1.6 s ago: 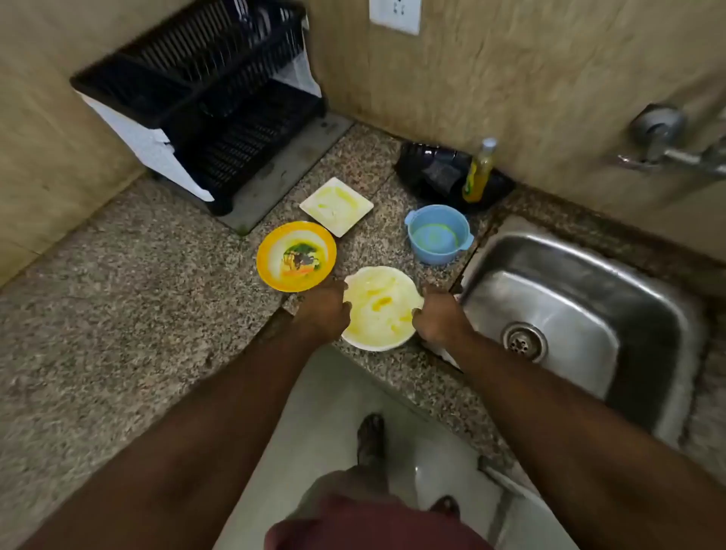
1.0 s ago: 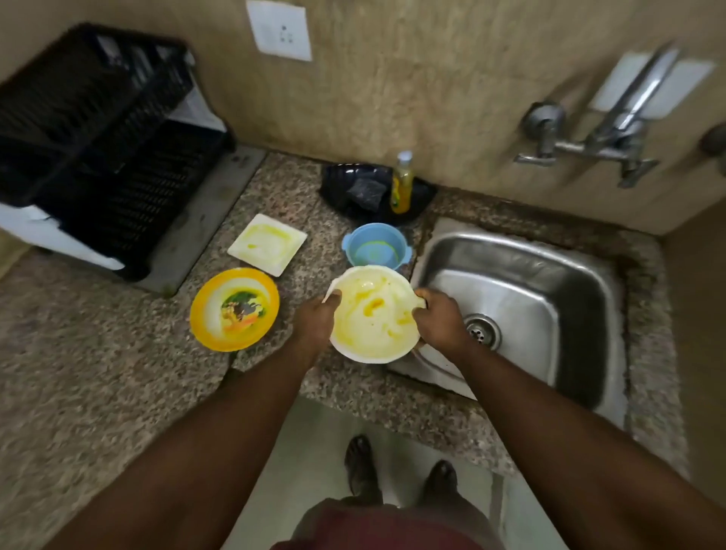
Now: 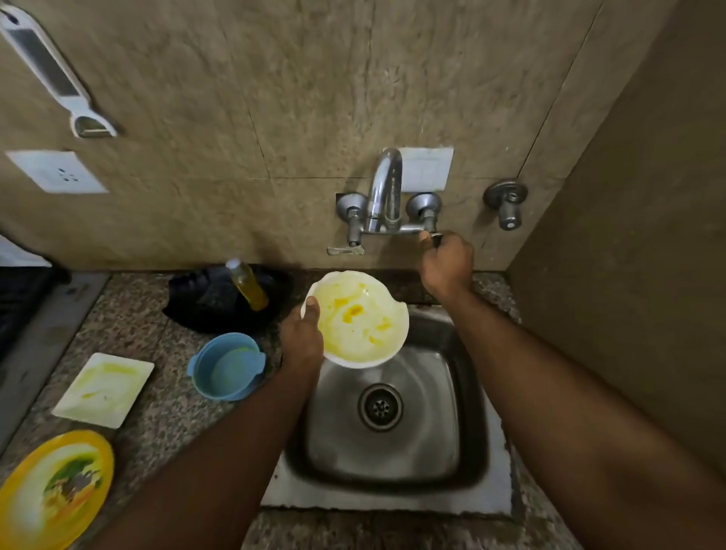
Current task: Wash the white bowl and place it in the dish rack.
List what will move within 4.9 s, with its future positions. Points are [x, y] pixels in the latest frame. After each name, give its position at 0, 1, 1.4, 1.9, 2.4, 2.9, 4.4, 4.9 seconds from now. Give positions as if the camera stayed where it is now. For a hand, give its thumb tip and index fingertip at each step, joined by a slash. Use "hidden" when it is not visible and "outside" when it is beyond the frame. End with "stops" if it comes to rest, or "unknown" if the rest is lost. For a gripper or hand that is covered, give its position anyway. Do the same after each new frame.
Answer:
white bowl: [356, 319] [330, 314] [332, 315] [338, 309] [339, 309] [331, 306] [359, 339] [357, 343]
left hand: [310, 298]/[319, 302] [283, 291]/[293, 291] [284, 294]/[289, 297] [285, 286]/[292, 293] [286, 290]/[293, 296] [287, 285]/[288, 288] [318, 320]/[316, 312] [322, 317]/[318, 308]
right hand: [428, 232]/[433, 244] [369, 279]/[369, 307] [367, 285]/[368, 307] [410, 240]/[425, 251] [431, 242]/[423, 256] [364, 285]/[370, 303] [380, 308]/[372, 302] [367, 306]/[378, 323]

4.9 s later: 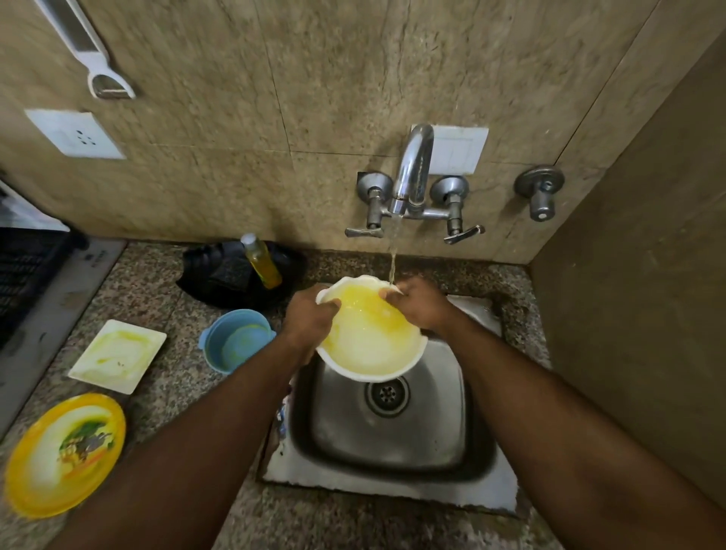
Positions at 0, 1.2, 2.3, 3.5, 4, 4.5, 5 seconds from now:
white bowl: [370, 329] [375, 356] [396, 347] [409, 321] [405, 312] [403, 304] [385, 297]
left hand: [336, 300]/[332, 291] [384, 278]/[376, 299] [396, 292]/[369, 304] [391, 295]/[374, 297] [382, 338]/[383, 305] [366, 291]/[375, 296] [364, 280]/[370, 277]
right hand: [383, 291]/[393, 310] [403, 323]/[397, 317] [421, 302]/[427, 316] [451, 300]/[457, 309] [447, 286]/[461, 269] [371, 325]/[376, 305] [361, 310]/[387, 286]

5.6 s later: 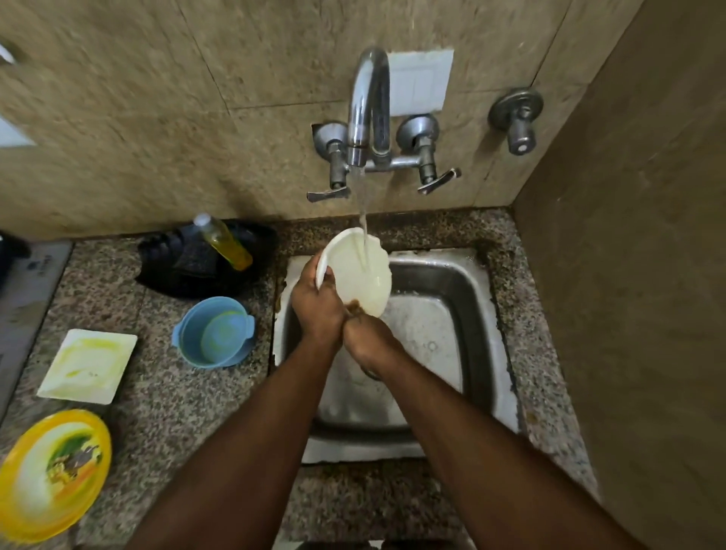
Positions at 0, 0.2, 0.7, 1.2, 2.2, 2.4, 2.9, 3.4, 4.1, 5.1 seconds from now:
white bowl: [355, 273] [359, 281] [355, 281] [383, 294] [368, 267] [366, 275] [398, 255] [395, 269] [390, 268] [370, 305]
left hand: [328, 269]/[327, 255] [328, 284]/[327, 270] [340, 281]/[322, 283] [395, 323]/[368, 293] [382, 318]/[369, 310] [353, 329]/[336, 290] [374, 291]/[360, 267] [356, 264]/[346, 282] [364, 266]/[358, 280] [346, 306]/[351, 285]
right hand: [339, 311]/[344, 312] [341, 309]/[375, 289] [392, 284]/[401, 238] [410, 275]/[412, 276] [402, 252]/[403, 250] [399, 256]/[402, 251] [433, 259]/[445, 243] [412, 294]/[432, 262] [413, 279]/[426, 258] [350, 277]/[399, 265]

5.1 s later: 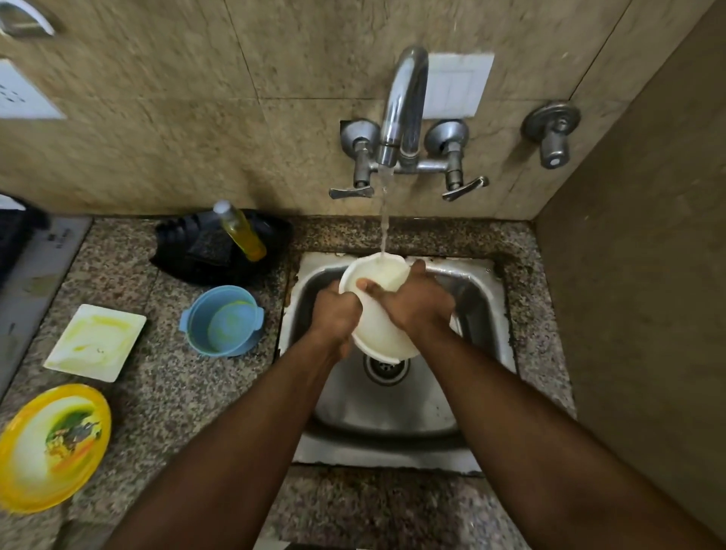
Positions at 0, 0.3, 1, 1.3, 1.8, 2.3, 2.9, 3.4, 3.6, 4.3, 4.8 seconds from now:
white bowl: [382, 308] [377, 307] [371, 277] [375, 266] [374, 272] [379, 284] [392, 301] [382, 292] [382, 293] [381, 299] [365, 330]
left hand: [358, 307]/[365, 287] [350, 304]/[358, 283] [342, 298]/[345, 266] [343, 296]/[342, 258] [346, 301]/[346, 268] [345, 311]/[347, 282] [352, 263]/[372, 279] [340, 263]/[346, 275] [366, 263]/[366, 272] [352, 257]/[369, 270] [343, 270]/[363, 287]
right hand: [364, 278]/[414, 270] [397, 270]/[403, 273] [390, 298]/[416, 253] [368, 314]/[439, 250] [418, 260]/[420, 269] [370, 307]/[411, 301] [360, 297]/[393, 256] [370, 352]/[362, 320] [391, 330]/[391, 321] [403, 255]/[391, 242] [364, 257]/[350, 255]

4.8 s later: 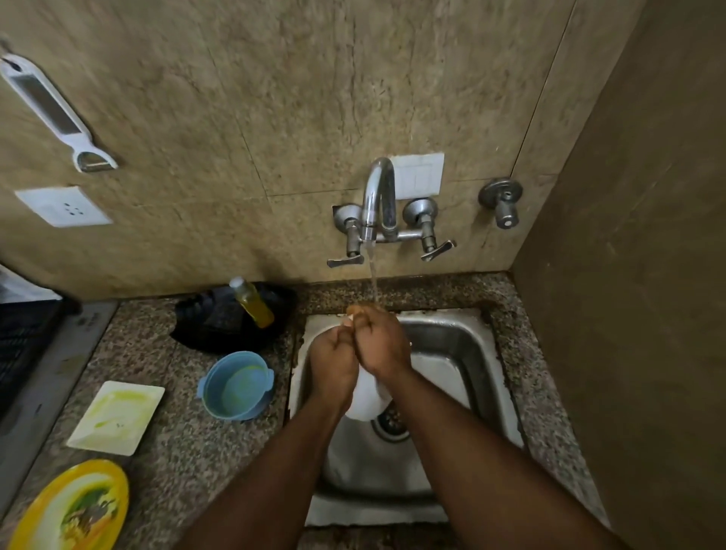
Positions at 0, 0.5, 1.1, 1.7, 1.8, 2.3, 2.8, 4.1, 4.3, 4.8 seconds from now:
white bowl: [366, 380] [362, 370] [371, 367] [367, 367] [367, 364] [363, 349] [367, 353] [381, 320] [396, 328] [402, 304]
left hand: [343, 328]/[361, 341] [343, 324]/[357, 346] [356, 327]/[361, 325] [355, 333]/[354, 333] [341, 338]/[346, 338] [326, 331]/[338, 329] [367, 303]/[371, 315] [386, 329]/[378, 301] [389, 313]/[397, 295] [392, 310]/[382, 290]
right hand: [360, 314]/[348, 314] [360, 313]/[351, 312] [350, 297]/[365, 320] [358, 303]/[367, 317] [366, 300]/[368, 321] [376, 292]/[382, 320] [374, 291]/[373, 300] [385, 301]/[383, 303] [394, 307]/[391, 305] [411, 291]/[406, 295]

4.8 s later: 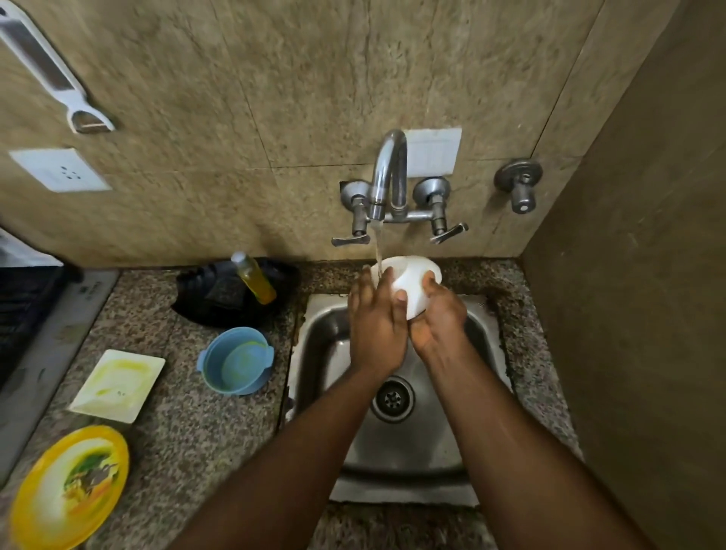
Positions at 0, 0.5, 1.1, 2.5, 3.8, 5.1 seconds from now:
white bowl: [407, 287] [404, 306] [408, 301] [384, 313] [383, 304] [380, 348]
left hand: [397, 293]/[388, 272] [382, 288]/[388, 288] [392, 274]/[381, 272] [354, 322]/[348, 299] [348, 328]/[348, 300] [362, 346]/[348, 341]
right hand: [418, 274]/[412, 278] [425, 283]/[421, 289] [430, 304]/[422, 302] [445, 244]/[443, 239] [436, 314]/[425, 272] [431, 356]/[415, 329]

